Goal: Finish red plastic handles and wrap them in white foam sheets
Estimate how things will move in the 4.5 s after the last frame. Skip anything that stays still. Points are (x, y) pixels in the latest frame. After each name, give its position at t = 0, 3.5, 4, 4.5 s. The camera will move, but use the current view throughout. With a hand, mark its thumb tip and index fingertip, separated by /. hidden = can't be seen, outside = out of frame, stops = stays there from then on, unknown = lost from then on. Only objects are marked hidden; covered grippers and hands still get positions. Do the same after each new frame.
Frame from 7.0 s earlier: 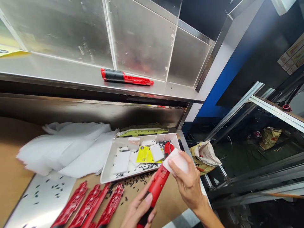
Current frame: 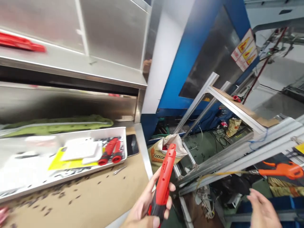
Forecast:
red plastic handle with black grip: (163, 184) hidden hidden (11, 222)
left hand: (159, 219)/(163, 170) outside outside outside

